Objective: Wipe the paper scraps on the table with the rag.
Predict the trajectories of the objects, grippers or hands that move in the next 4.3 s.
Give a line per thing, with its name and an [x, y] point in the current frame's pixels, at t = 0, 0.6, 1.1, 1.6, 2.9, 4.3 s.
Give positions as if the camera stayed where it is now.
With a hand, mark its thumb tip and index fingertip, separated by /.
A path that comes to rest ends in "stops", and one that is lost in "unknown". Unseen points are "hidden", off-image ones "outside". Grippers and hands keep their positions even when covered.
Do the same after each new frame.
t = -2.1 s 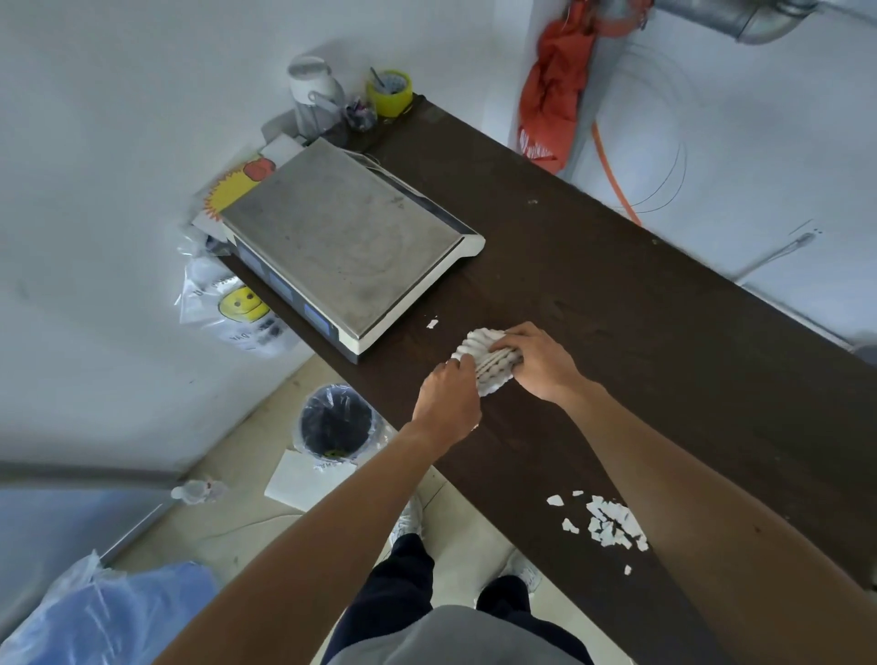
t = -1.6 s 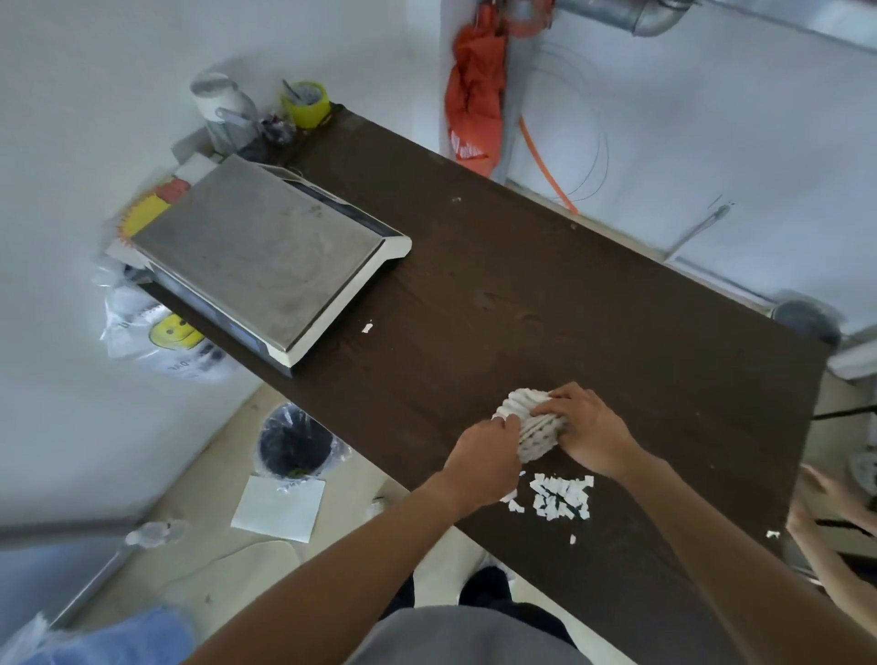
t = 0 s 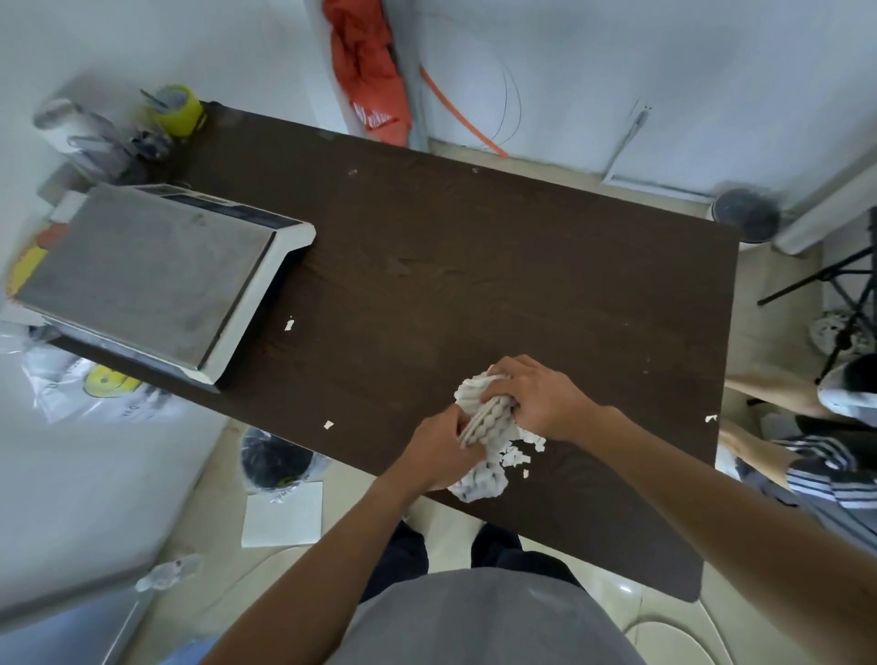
white ribbed rag: [484, 433] [330, 410] [298, 427] [439, 443] [426, 418] [427, 416]
left hand: [484, 443]/[472, 434] [323, 412]/[312, 399] [291, 423]/[284, 416] [426, 442]/[421, 432] [400, 426]/[404, 418] [421, 425]/[396, 408]
right hand: [511, 405]/[484, 396] [361, 378]/[333, 368] [323, 385]/[303, 383] [461, 393]/[441, 390] [452, 405]/[467, 401] [473, 418]/[480, 423]

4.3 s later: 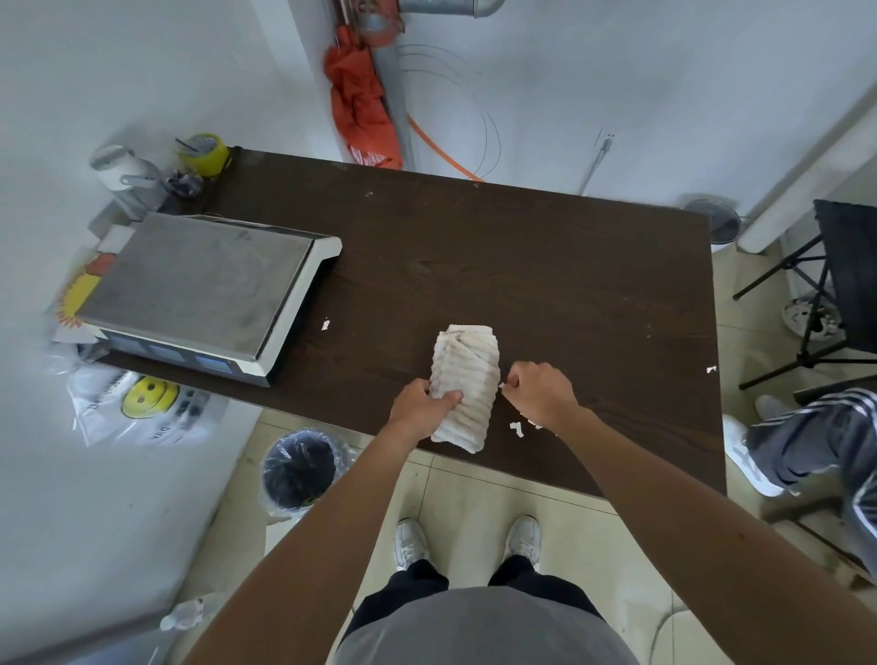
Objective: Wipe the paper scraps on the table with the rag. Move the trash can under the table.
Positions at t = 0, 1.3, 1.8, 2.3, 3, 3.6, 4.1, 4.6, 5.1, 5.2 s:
round trash can with plastic liner: [302, 470] [302, 470] [302, 470] [302, 470] [302, 470] [297, 469] [274, 470] [318, 489] [388, 507] [401, 507]
left hand: [461, 392]/[433, 386] [400, 388]/[378, 392] [245, 461]/[257, 467] [182, 534]/[183, 544] [284, 512]/[277, 508] [271, 508]/[265, 499] [248, 519]/[243, 518] [283, 563]/[282, 547] [365, 571]/[360, 564] [376, 566]/[372, 559]
right hand: [505, 383]/[512, 389] [455, 358]/[469, 365] [280, 437]/[308, 437] [268, 491]/[287, 491] [327, 488]/[333, 491] [324, 481]/[325, 479] [306, 480]/[310, 480] [359, 506]/[366, 504] [451, 510]/[455, 519] [466, 508]/[471, 518]

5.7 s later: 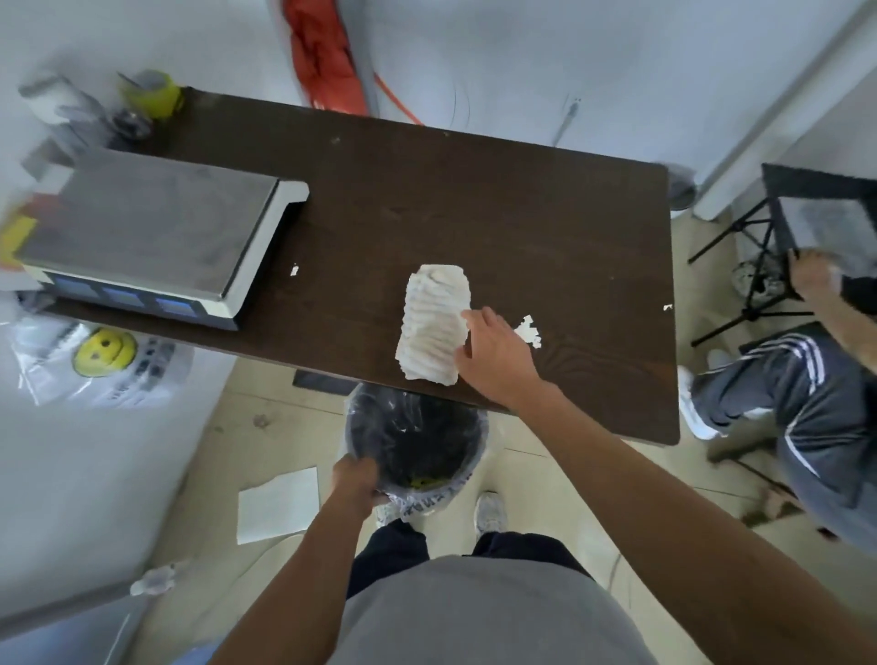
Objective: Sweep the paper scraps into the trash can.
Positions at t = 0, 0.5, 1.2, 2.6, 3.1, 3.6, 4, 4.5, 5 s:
white ribbed rag: [433, 324] [430, 323] [421, 329] [460, 270] [575, 284] [547, 314] [511, 337] [487, 372] [476, 393]
round trash can with plastic liner: [415, 436] [417, 436] [410, 433] [454, 438] [474, 438] [474, 438] [472, 440] [474, 439] [467, 437]
pile of white paper scraps: [528, 332] [528, 332] [528, 332] [528, 332] [528, 332] [507, 350] [492, 373] [475, 410] [466, 455]
left hand: [369, 470]/[372, 468] [369, 457]/[375, 459] [369, 442]/[368, 447] [399, 450]/[404, 449] [425, 446]/[421, 447] [422, 450]/[423, 444] [419, 457]/[421, 448] [423, 451]/[424, 446] [418, 445]/[419, 440]
right hand: [465, 347]/[462, 319] [427, 337]/[406, 303] [393, 341]/[417, 297] [443, 281]/[460, 256] [556, 291]/[585, 264] [524, 317]/[555, 289] [494, 344]/[512, 313] [472, 383]/[482, 335] [462, 403]/[466, 354]

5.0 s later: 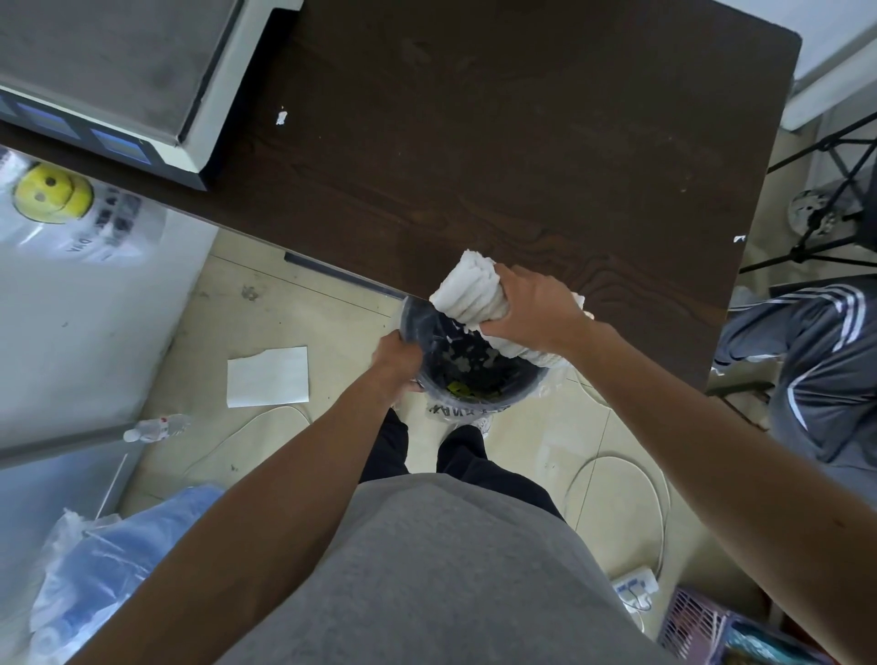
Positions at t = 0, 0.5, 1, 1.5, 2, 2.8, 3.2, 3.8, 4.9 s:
white ribbed rag: [491, 307] [500, 301] [483, 340] [499, 304] [505, 319] [557, 254] [524, 286] [529, 320] [516, 288]
round trash can with plastic liner: [473, 357] [459, 356] [460, 370] [463, 359] [468, 364] [475, 365] [474, 366] [474, 377] [494, 367]
left hand: [417, 354]/[418, 348] [397, 361]/[402, 348] [400, 363]/[409, 351] [399, 361]/[408, 351] [406, 366]/[410, 357] [408, 371]/[414, 361] [410, 376]/[418, 362] [421, 375]/[429, 360] [436, 364]/[440, 354]
right hand: [476, 320]/[489, 262] [493, 310]/[506, 277] [480, 362]/[484, 312] [497, 320]/[515, 273] [497, 330]/[507, 274] [543, 257]/[573, 208] [513, 295]/[536, 253] [516, 305]/[511, 314] [511, 316]/[520, 273]

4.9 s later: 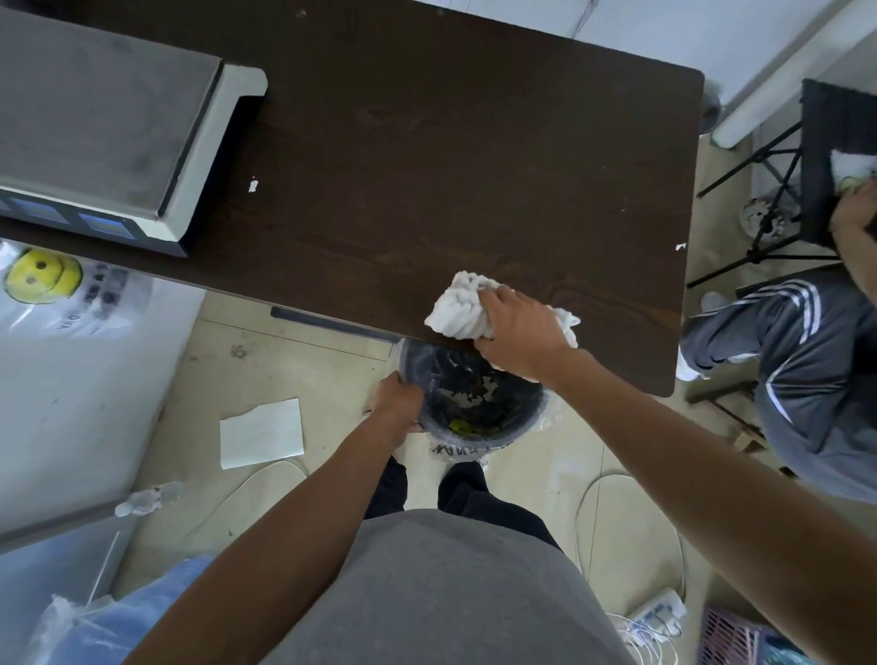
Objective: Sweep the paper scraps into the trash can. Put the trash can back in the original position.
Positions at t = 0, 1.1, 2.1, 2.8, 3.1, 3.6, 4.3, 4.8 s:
white ribbed rag: [480, 313] [426, 326] [362, 294] [437, 253] [465, 251] [465, 251] [465, 251] hidden
round trash can with plastic liner: [473, 391] [403, 382] [356, 371] [384, 382] [370, 385] [274, 398] [200, 433] [219, 412]
left hand: [417, 395]/[420, 385] [352, 401]/[359, 398] [296, 396]/[306, 388] [322, 405]/[330, 401] [315, 410]/[323, 409] [229, 457]/[239, 446] [191, 498]/[195, 485] [219, 464]/[213, 452]
right hand: [478, 339]/[482, 299] [402, 345]/[412, 305] [328, 312]/[341, 274] [407, 276]/[421, 223] [355, 262]/[369, 180] [236, 349]/[211, 288] [247, 409]/[266, 385] [262, 392]/[265, 397]

